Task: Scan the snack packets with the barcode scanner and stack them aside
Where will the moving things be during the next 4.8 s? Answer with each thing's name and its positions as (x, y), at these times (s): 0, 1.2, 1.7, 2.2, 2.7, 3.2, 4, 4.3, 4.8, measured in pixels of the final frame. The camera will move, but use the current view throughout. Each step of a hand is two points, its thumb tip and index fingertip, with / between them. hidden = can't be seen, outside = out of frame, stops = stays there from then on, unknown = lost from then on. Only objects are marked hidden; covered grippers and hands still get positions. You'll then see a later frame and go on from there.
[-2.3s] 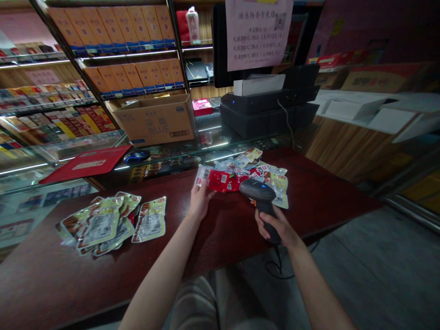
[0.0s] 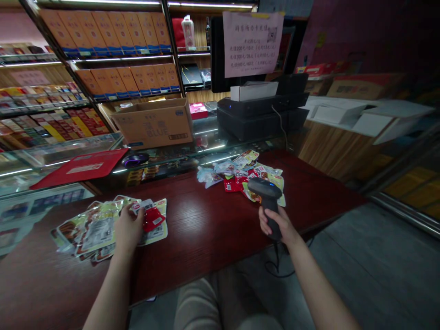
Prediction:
black barcode scanner: (267, 199) (269, 198) (270, 198) (270, 198) (264, 192) (247, 188) (239, 191) (239, 192) (243, 194)
red snack packet: (234, 184) (234, 184) (235, 182) (221, 173) (215, 173) (206, 169) (206, 169) (207, 169) (207, 172)
left hand: (142, 207)/(134, 205) (232, 189)/(227, 181) (232, 188)/(228, 177) (219, 176)/(214, 172) (217, 178)/(212, 173) (207, 169)/(203, 166) (208, 170)/(206, 167) (209, 171)/(206, 168) (208, 174)/(206, 170)
right hand: (264, 209)/(262, 208) (266, 208)/(264, 209) (266, 208)/(266, 211) (266, 208)/(263, 205) (259, 201)/(262, 206) (243, 196)/(239, 191) (235, 201)/(233, 197) (235, 202)/(233, 198) (239, 203)/(236, 197)

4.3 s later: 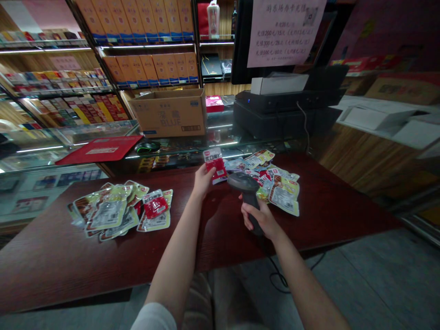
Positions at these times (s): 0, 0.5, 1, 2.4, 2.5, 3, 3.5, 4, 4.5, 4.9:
black barcode scanner: (247, 193) (252, 196) (237, 197) (207, 204) (208, 203) (225, 191) (211, 186) (205, 185) stops
red snack packet: (216, 165) (216, 168) (185, 178) (159, 201) (159, 200) (155, 205) stops
blue and purple spouted pouch: hidden hidden hidden (213, 171) (213, 171) (213, 171) (213, 171) (213, 171) (213, 171) (193, 173)
red snack packet with white top: (265, 176) (265, 176) (265, 176) (265, 176) (265, 176) (265, 176) (265, 176) (265, 176) (247, 183) (221, 194)
large yellow and silver snack packet: (285, 196) (285, 196) (285, 196) (285, 196) (285, 196) (285, 196) (285, 196) (285, 196) (274, 197) (248, 207)
yellow and white snack packet: (261, 159) (261, 159) (261, 159) (261, 159) (261, 159) (261, 159) (261, 159) (259, 159) (253, 163) (233, 166)
green and orange snack packet: (265, 190) (265, 190) (265, 190) (265, 190) (265, 190) (265, 190) (265, 190) (265, 190) (255, 200) (229, 214)
left hand: (218, 167)/(216, 164) (217, 170)/(215, 166) (185, 178)/(183, 173) (153, 199)/(156, 193) (161, 199)/(164, 195) (228, 199)/(228, 194) (212, 189)/(214, 187) (203, 184)/(208, 184) stops
right hand: (242, 203)/(240, 199) (246, 205)/(244, 198) (233, 208)/(228, 200) (202, 215)/(201, 206) (204, 212)/(206, 208) (224, 202)/(230, 196) (277, 173)/(279, 166) (266, 161)/(269, 151) (254, 167)/(257, 161) (232, 174)/(235, 166)

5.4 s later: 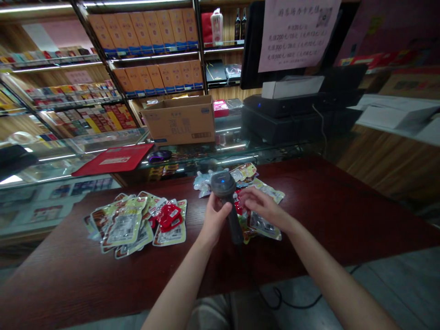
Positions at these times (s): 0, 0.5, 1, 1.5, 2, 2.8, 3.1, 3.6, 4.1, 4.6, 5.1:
black barcode scanner: (225, 195) (253, 207) (290, 205) (283, 209) (277, 209) (240, 209) stops
blue and purple spouted pouch: (203, 183) (203, 183) (203, 183) (203, 182) (204, 176) (184, 184) (183, 183) (190, 182) (201, 182) stops
left hand: (231, 202)/(226, 189) (249, 215)/(246, 208) (223, 191)/(218, 183) (224, 185)/(219, 182) (201, 178)/(202, 181) (198, 191)/(193, 183) (189, 184)/(192, 185) (197, 189)/(193, 184) (206, 190)/(196, 185) (207, 192)/(193, 184) (207, 193)/(202, 184)
right hand: (243, 201)/(239, 196) (251, 232)/(247, 219) (295, 213)/(287, 231) (282, 216)/(280, 226) (276, 216)/(275, 226) (238, 215)/(242, 222) (239, 214)/(242, 224) (236, 216)/(240, 223) (233, 217)/(238, 225) (234, 217)/(238, 225) (231, 217)/(235, 221)

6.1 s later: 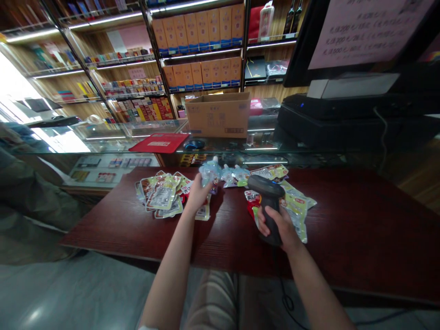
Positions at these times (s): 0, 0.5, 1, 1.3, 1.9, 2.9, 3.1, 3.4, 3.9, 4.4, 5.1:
black barcode scanner: (268, 200) (278, 199) (281, 197) (282, 197) (284, 197) (283, 197) (282, 197) (278, 197) stops
blue and purple spouted pouch: (211, 173) (182, 182) (178, 185) stops
blue and yellow spouted pouch: (229, 176) (229, 176) (229, 176) (229, 176) (233, 172) (242, 172) (239, 166) (237, 161) (239, 162) (241, 163) (224, 171)
left hand: (212, 182)/(209, 177) (186, 190)/(180, 188) (178, 192)/(169, 184) (217, 190)/(217, 183) (246, 181)/(232, 177) (242, 180)/(238, 175) (241, 176)/(234, 167) (239, 176)/(233, 163) (240, 176)/(239, 171) (241, 177)/(241, 175) (225, 182)/(225, 180)
right hand: (263, 206)/(265, 213) (272, 205)/(272, 218) (276, 204)/(275, 217) (278, 203)/(276, 217) (279, 202)/(272, 198) (279, 202)/(277, 211) (277, 202)/(276, 211) (273, 203)/(273, 211) (269, 203)/(270, 209) (264, 204)/(265, 210) (268, 204)/(270, 211)

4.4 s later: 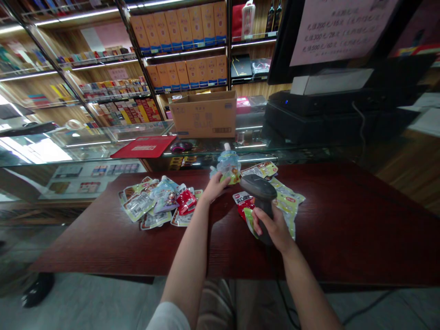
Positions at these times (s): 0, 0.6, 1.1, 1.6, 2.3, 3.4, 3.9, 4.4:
black barcode scanner: (261, 199) (264, 198) (264, 200) (265, 199) (296, 190) (288, 193) (281, 196) (280, 196)
blue and yellow spouted pouch: (228, 164) (212, 174) (164, 193) stops
light blue spouted pouch: (221, 178) (221, 178) (221, 178) (221, 178) (224, 175) (224, 169) (236, 164) (241, 164)
left hand: (230, 178)/(230, 176) (213, 185)/(214, 183) (162, 199)/(158, 200) (154, 202)/(144, 196) (230, 179)/(214, 178) (228, 180)/(216, 169) (238, 178)/(225, 166) (242, 180)/(229, 165)
right hand: (253, 206)/(254, 212) (257, 206)/(260, 212) (257, 208)/(260, 215) (259, 206)/(261, 215) (292, 194)/(292, 206) (283, 199)/(286, 211) (274, 202)/(279, 214) (273, 203)/(278, 214)

